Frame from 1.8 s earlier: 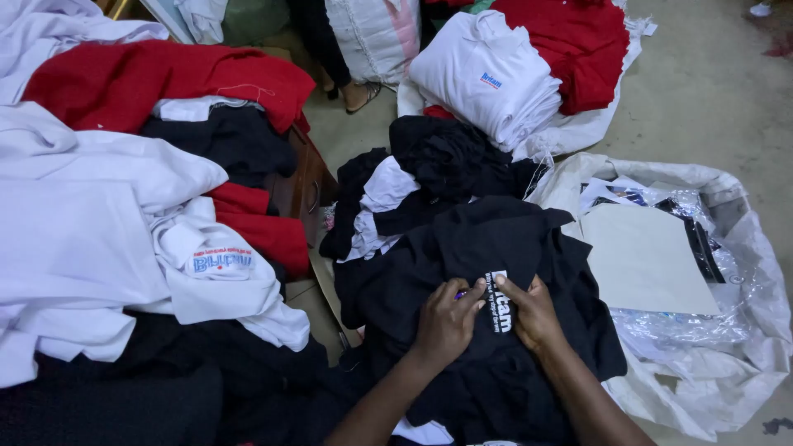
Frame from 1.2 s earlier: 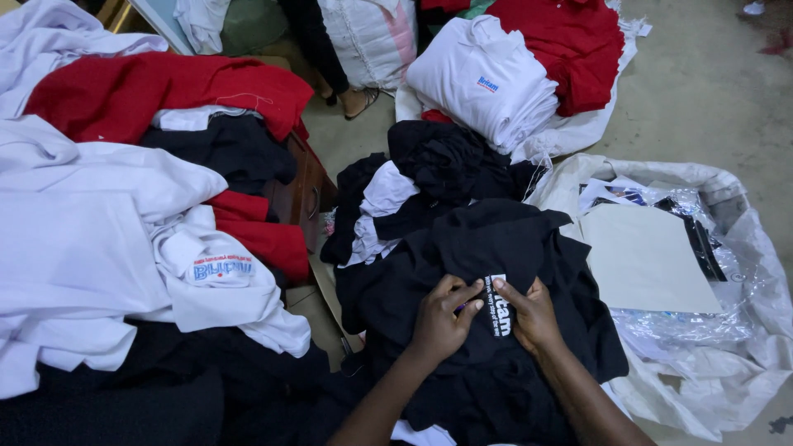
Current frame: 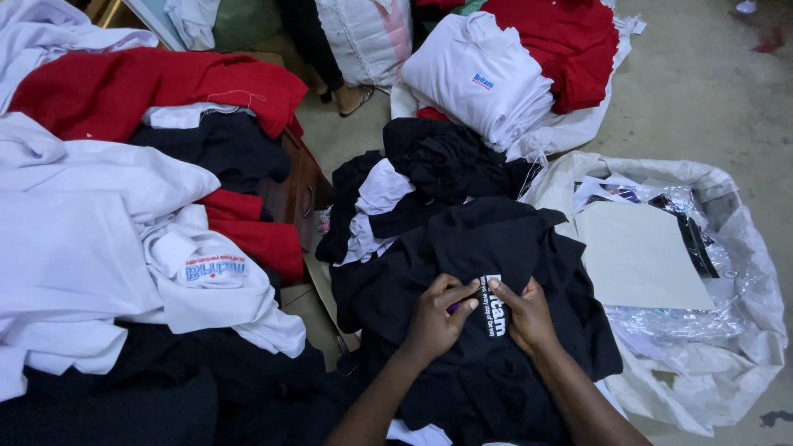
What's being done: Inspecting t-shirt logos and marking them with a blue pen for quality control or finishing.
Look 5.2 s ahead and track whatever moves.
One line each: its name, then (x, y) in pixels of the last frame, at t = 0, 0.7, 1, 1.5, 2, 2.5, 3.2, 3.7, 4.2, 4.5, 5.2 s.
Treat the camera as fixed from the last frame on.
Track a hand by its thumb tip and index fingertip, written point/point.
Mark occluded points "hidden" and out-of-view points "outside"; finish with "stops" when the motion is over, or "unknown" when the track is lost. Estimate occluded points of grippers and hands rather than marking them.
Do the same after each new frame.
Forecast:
small blue pen-like tool: (456, 306) (455, 306) (456, 306) (455, 306) (452, 305) (464, 327) (459, 324) (459, 322) (465, 328) (468, 331) (467, 337)
left hand: (476, 302)/(480, 283) (475, 300)/(481, 286) (476, 302)/(482, 285) (475, 300)/(480, 287) (471, 296)/(476, 283) (480, 322)/(484, 302) (482, 318)/(482, 300) (481, 320)/(483, 299) (474, 312)/(480, 297) (484, 332)/(486, 311) (485, 331)/(486, 312)
right hand: (491, 285)/(500, 280) (491, 284)/(500, 277) (493, 285)/(500, 280) (491, 285)/(499, 278) (500, 277)/(501, 276) (495, 293)/(506, 304) (501, 295)/(501, 291) (499, 295)/(498, 291) (497, 294)/(504, 299) (500, 289)/(508, 298) (499, 291)/(501, 295)

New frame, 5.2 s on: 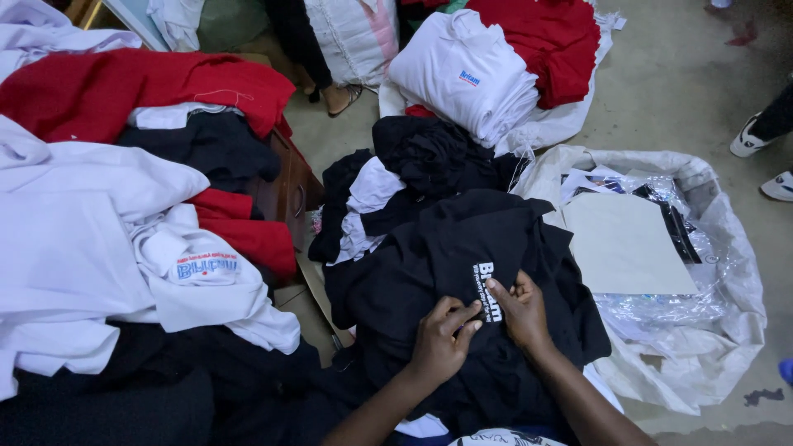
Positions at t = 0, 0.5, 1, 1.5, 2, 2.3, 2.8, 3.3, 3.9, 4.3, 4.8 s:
black t-shirt with white Britam logo: (471, 302) (471, 302) (470, 301) (470, 300) (469, 301) (471, 301) (468, 302) (469, 303) (476, 298) (482, 319) (455, 278)
small blue pen-like tool: (460, 331) (463, 334) (466, 336) (469, 334) (473, 330) (473, 330) (441, 288) (410, 247) (459, 338) (445, 336) (431, 334)
left hand: (478, 325)/(478, 306) (473, 320)/(478, 303) (482, 332)/(482, 313) (481, 332)/(483, 312) (484, 331)/(484, 311) (478, 330)/(485, 311) (478, 329)/(487, 313) (420, 257)/(405, 222) (471, 323)/(491, 315) (410, 304)/(415, 298) (422, 343)/(429, 352)
right hand: (490, 284)/(493, 288) (491, 284)/(492, 286) (497, 278)/(499, 290) (499, 278)/(517, 297) (498, 278)/(516, 296) (499, 278)/(516, 296) (500, 279)/(515, 297) (519, 280)/(509, 297) (517, 287)/(519, 308) (590, 316)/(592, 325) (448, 257)/(439, 238)

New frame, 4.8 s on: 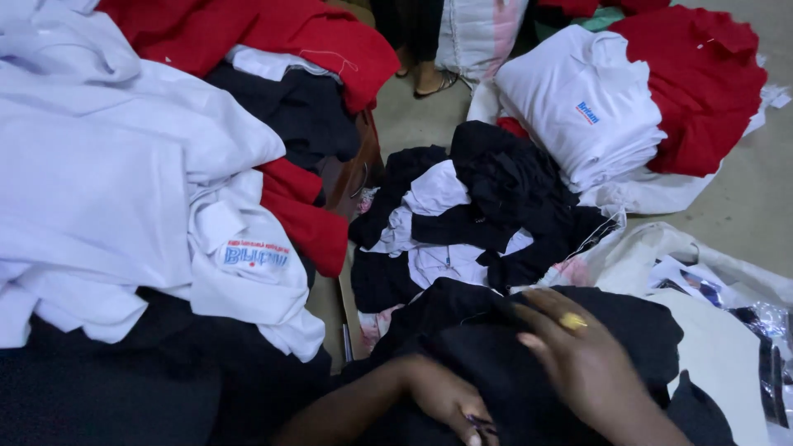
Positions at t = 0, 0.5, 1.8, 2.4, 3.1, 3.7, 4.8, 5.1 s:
black t-shirt with white Britam logo: (520, 362) (542, 323) outside stops
black t-shirt with white Britam logo: hidden hidden (546, 418) (536, 431) (548, 400) (538, 400) (525, 430) (528, 419)
small blue pen-like tool: (481, 426) hidden hidden outside (568, 397) (567, 396) hidden hidden
left hand: (469, 436)/(470, 445) (437, 248)/(440, 243) outside outside (566, 405)/(576, 375) (561, 400)/(574, 380) (476, 372)/(477, 372) (474, 384)/(479, 381)
right hand: (532, 348)/(526, 318) (471, 349)/(480, 334) (612, 440)/(586, 413) outside/(610, 412) (606, 385)/(600, 388) (608, 385)/(594, 390) (644, 411)/(620, 403) (585, 406)/(577, 392)

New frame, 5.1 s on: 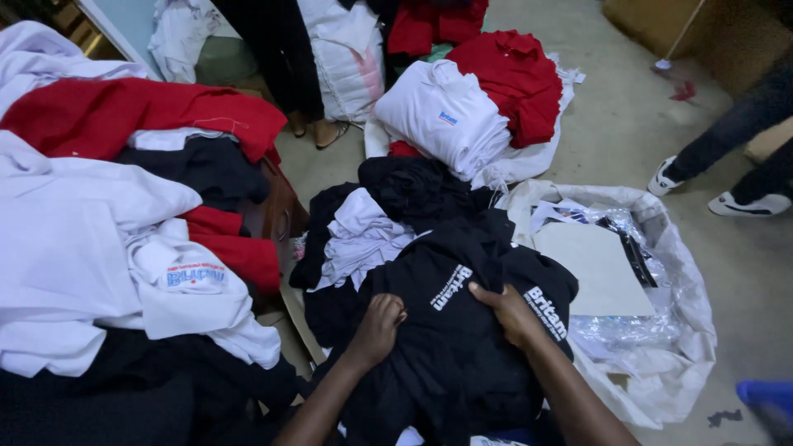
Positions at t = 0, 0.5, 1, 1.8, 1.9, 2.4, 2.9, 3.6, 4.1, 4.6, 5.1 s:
black t-shirt with white Britam logo: (444, 322) (435, 329) (435, 344) (437, 329) (439, 329) (434, 312) (436, 312) (436, 314) (431, 311) (433, 313) (441, 318)
small blue pen-like tool: hidden (448, 400) (470, 411) (444, 346) (452, 359) (462, 330) (451, 349) (456, 337) stops
left hand: (399, 316)/(401, 311) (454, 397)/(457, 402) (456, 424)/(462, 423) (455, 351)/(453, 322) (469, 358)/(461, 322) (464, 344)/(458, 306) (467, 343)/(460, 314) (464, 341)/(460, 313) stops
right hand: (470, 289)/(471, 290) (478, 287)/(470, 277) (467, 330)/(459, 312) (480, 317)/(470, 314) (490, 316)/(477, 319) (483, 313)/(492, 285) (485, 319)/(486, 322) (483, 320)/(488, 318) (481, 314)/(478, 301) (482, 317)/(477, 324) (498, 313)/(496, 291)

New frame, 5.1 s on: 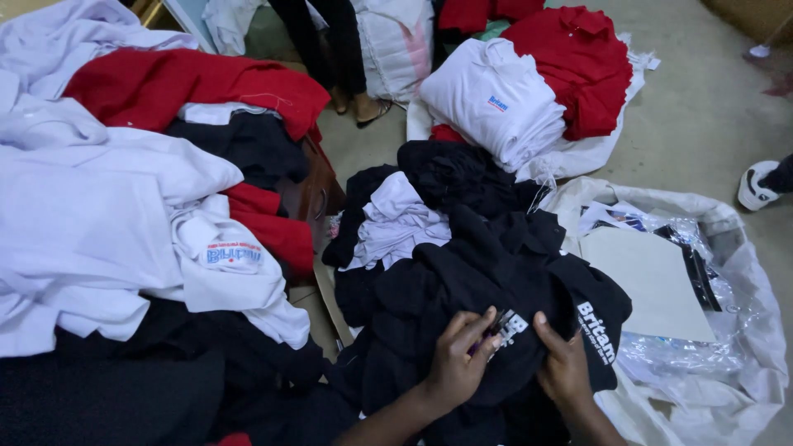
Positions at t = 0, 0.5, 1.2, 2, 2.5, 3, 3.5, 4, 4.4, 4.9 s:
small blue pen-like tool: (488, 336) (499, 357) (466, 326) (462, 327) (461, 324) (463, 325) (464, 330) (463, 329) (465, 333) hidden
left hand: (495, 340)/(496, 313) (498, 364)/(511, 338) (488, 325)/(489, 297) (492, 325)/(495, 306) (489, 319)/(493, 307) (490, 319)/(494, 305) (490, 328)/(494, 312) (492, 330)/(495, 312) (490, 329)/(492, 313) (486, 326)/(492, 312)
right hand: (536, 317)/(535, 292) (534, 298)/(523, 294) (508, 316)/(513, 289) (505, 325)/(516, 293) (505, 326)/(517, 291) (506, 325)/(518, 290) (507, 322)/(515, 294) (507, 319)/(518, 289) (513, 319)/(517, 299) (511, 320)/(514, 301)

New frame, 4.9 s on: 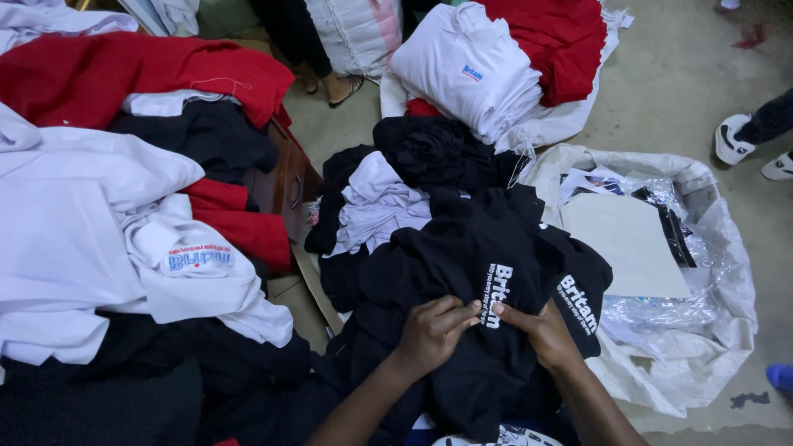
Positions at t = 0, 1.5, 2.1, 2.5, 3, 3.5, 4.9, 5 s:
left hand: (473, 319)/(478, 304) (470, 309)/(473, 291) (480, 309)/(477, 284) (476, 309)/(476, 286) (479, 306)/(477, 286) (475, 304)/(476, 287) (476, 301)/(475, 280) (476, 302)/(475, 280)

